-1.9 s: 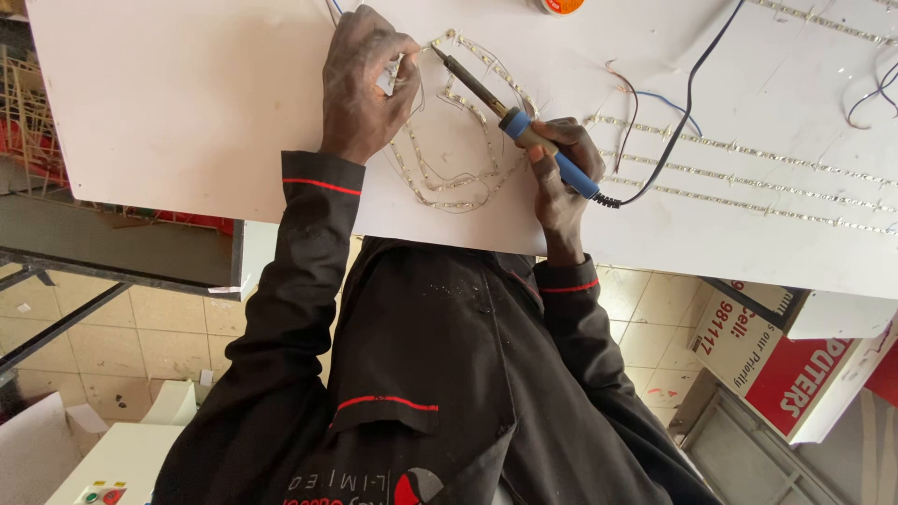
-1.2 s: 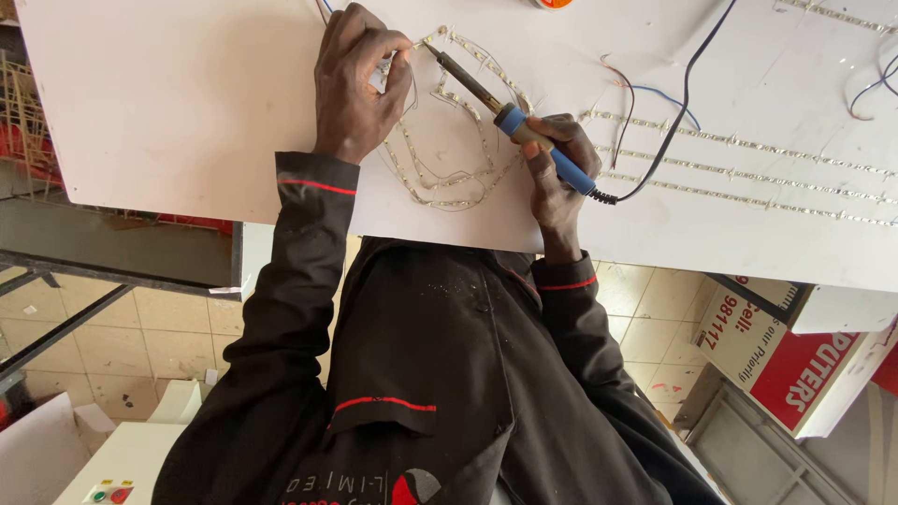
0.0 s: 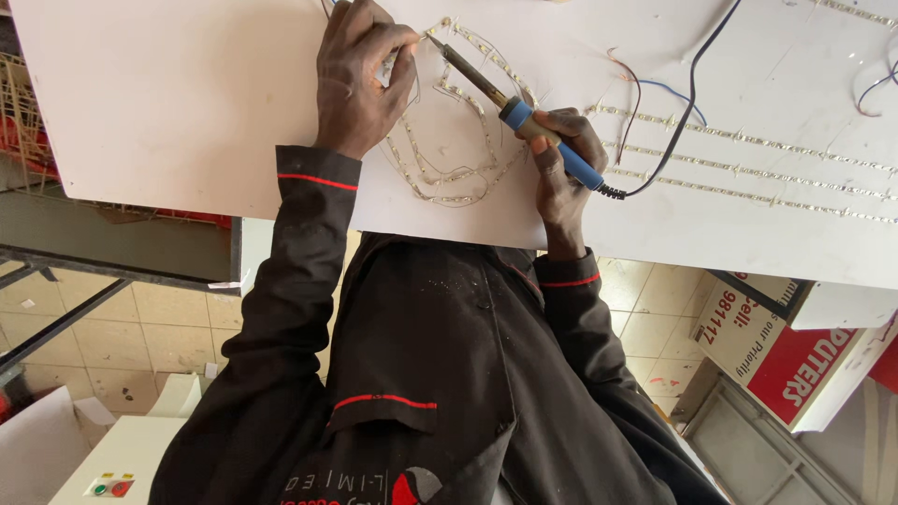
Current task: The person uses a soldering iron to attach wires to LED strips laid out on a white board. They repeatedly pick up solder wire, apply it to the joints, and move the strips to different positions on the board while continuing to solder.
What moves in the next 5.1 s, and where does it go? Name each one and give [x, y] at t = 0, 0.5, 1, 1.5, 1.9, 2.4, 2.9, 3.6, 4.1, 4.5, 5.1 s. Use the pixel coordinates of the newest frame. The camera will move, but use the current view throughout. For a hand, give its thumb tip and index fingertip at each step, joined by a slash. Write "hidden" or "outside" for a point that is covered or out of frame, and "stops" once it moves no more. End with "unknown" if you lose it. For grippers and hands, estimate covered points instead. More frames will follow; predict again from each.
blue-handled soldering iron: [515, 114] [519, 112] [514, 110] [523, 107] [638, 64] outside [599, 59] [548, 51] stops
thin silver solder wire: [417, 39] [417, 36] [404, 28] [402, 28] [380, 5] outside [398, 36] [415, 42] stops
left hand: [400, 47]/[412, 48] [398, 41]/[408, 41] [387, 36]/[401, 34] [384, 33]/[398, 32] [370, 15]/[377, 9] [368, 26]/[383, 21] [388, 34]/[395, 38] [397, 46]/[404, 51] [393, 50]/[405, 51] [401, 53]/[406, 55] [402, 52]/[409, 52]
right hand: [539, 137]/[536, 121] [544, 135]/[540, 118] [538, 135]/[535, 117] [551, 134]/[545, 113] [693, 97]/[673, 70] outside [684, 62]/[635, 68] [622, 32]/[580, 54] stops

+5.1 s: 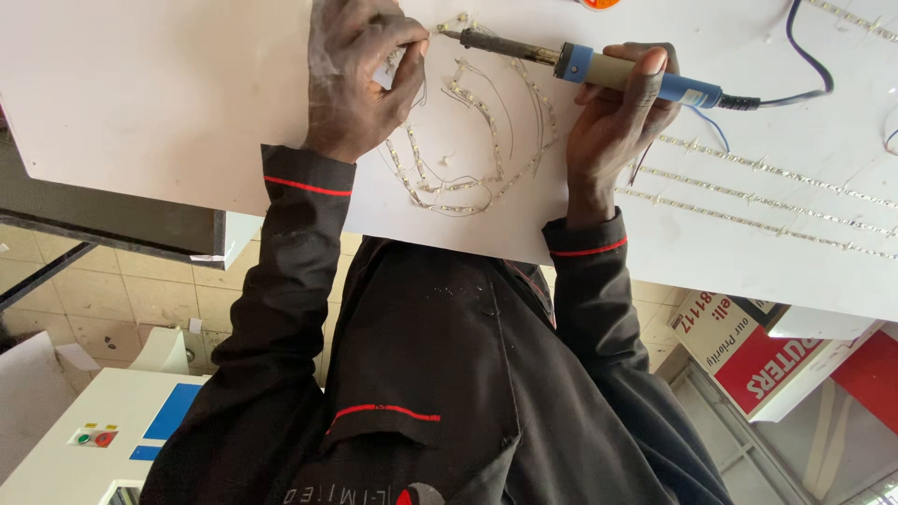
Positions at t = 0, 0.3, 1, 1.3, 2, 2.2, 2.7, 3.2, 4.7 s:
blue-handled soldering iron: [574, 63] [595, 61] [653, 50] [646, 49] [653, 47] [651, 46] [653, 44] [651, 43] [573, 63]
thin silver solder wire: [429, 35] [398, 32] [424, 149] stops
short blue wire: [254, 44] [254, 44] [254, 44] [311, 50] [338, 73] [332, 83] [320, 38] stops
short black wire: [227, 47] [227, 47] [227, 47] [227, 47] [227, 47] [227, 47] [312, 106] [292, 127] [352, 49]
left hand: [411, 45]/[419, 47] [385, 26]/[393, 35] [456, 124]/[447, 89] [356, 14]/[361, 15] [415, 21]/[417, 32] [408, 16]/[415, 29] [327, 47]/[354, 37] [369, 46]/[367, 60] [410, 39]/[420, 49]
right hand: [662, 59]/[611, 66] [686, 63]/[622, 67] [739, 56]/[671, 53] [734, 56]/[665, 55] [739, 62]/[673, 54] [737, 61]/[673, 51] [740, 57]/[673, 49] [739, 55]/[673, 46] [648, 63]/[611, 58]

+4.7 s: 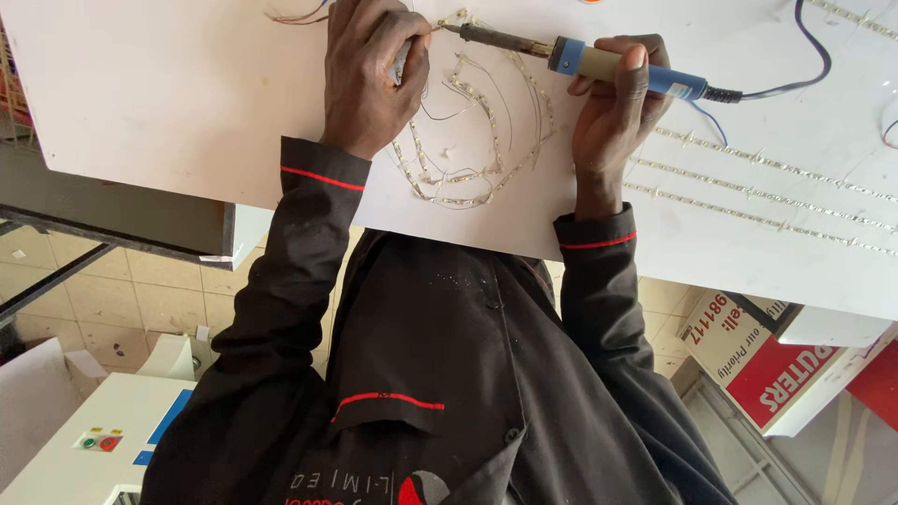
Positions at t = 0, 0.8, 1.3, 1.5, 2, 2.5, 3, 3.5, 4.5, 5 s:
blue-handled soldering iron: [567, 56] [564, 55] [566, 57] [578, 54] [572, 57] [566, 58] [586, 49] [590, 43] [596, 44] [845, 109]
short black wire: [351, 13] [351, 14] [345, 15] [344, 14] [344, 14] [345, 14] [347, 13] [347, 9] [351, 12] outside
right hand: [638, 53]/[604, 52] [635, 52]/[601, 53] [639, 53]/[605, 58] [651, 53]/[613, 60] [645, 52]/[608, 59] [639, 51]/[602, 57] [663, 48]/[618, 57] [668, 45]/[619, 52] [673, 43]/[621, 51] outside/[864, 91]

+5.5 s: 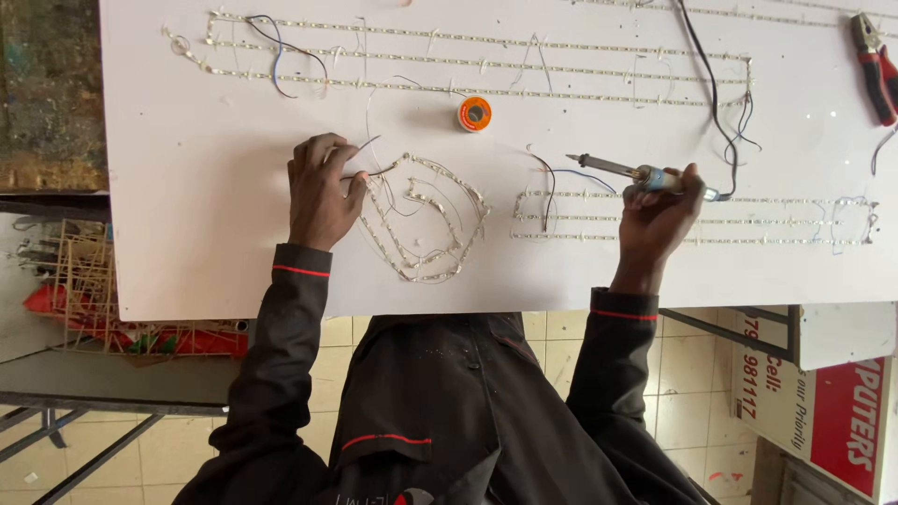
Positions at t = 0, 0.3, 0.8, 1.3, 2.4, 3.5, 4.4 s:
blue-handled soldering iron: [648, 178] [630, 193] [684, 213] [847, 248] [894, 100] outside [867, 57]
short blue wire: [351, 154] [362, 164] [379, 169] hidden outside outside outside
left hand: [360, 178]/[354, 157] [353, 176]/[350, 168] [352, 161]/[348, 162] [467, 134]/[465, 122] [875, 163]/[863, 133] outside/[892, 85] [862, 106]/[843, 96]
right hand: [696, 169]/[669, 170] [671, 187]/[648, 189] [730, 205]/[704, 206] outside/[859, 243] [831, 162]/outside outside outside

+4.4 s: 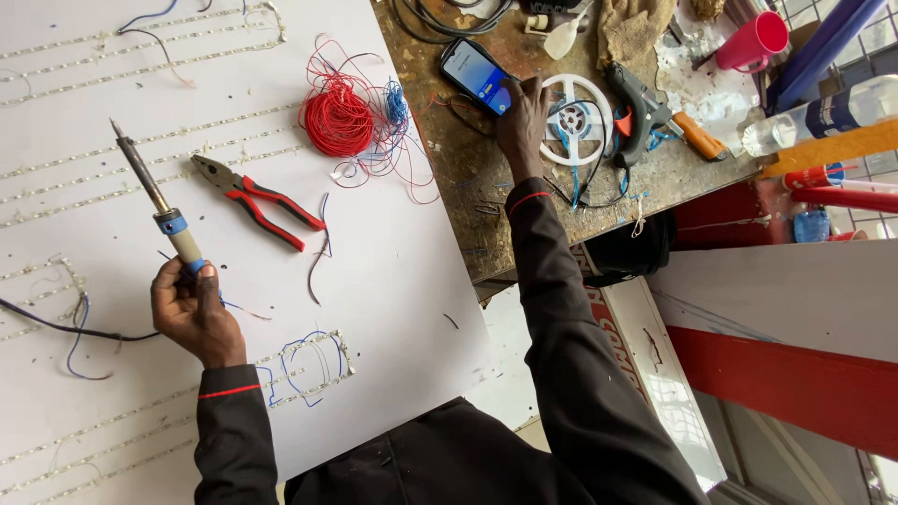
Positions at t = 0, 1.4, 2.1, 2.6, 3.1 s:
blue-handled soldering iron: [171, 222] [93, 313] outside outside [20, 369]
short blue wire: [223, 302] [126, 391] outside outside [77, 414]
left hand: [205, 267]/[188, 260] [133, 363]/[96, 355] outside outside [75, 373]/[62, 368]
right hand: [520, 110]/[504, 81] [75, 364]/[78, 344] outside [24, 415]/[32, 370] [63, 395]/[53, 373]

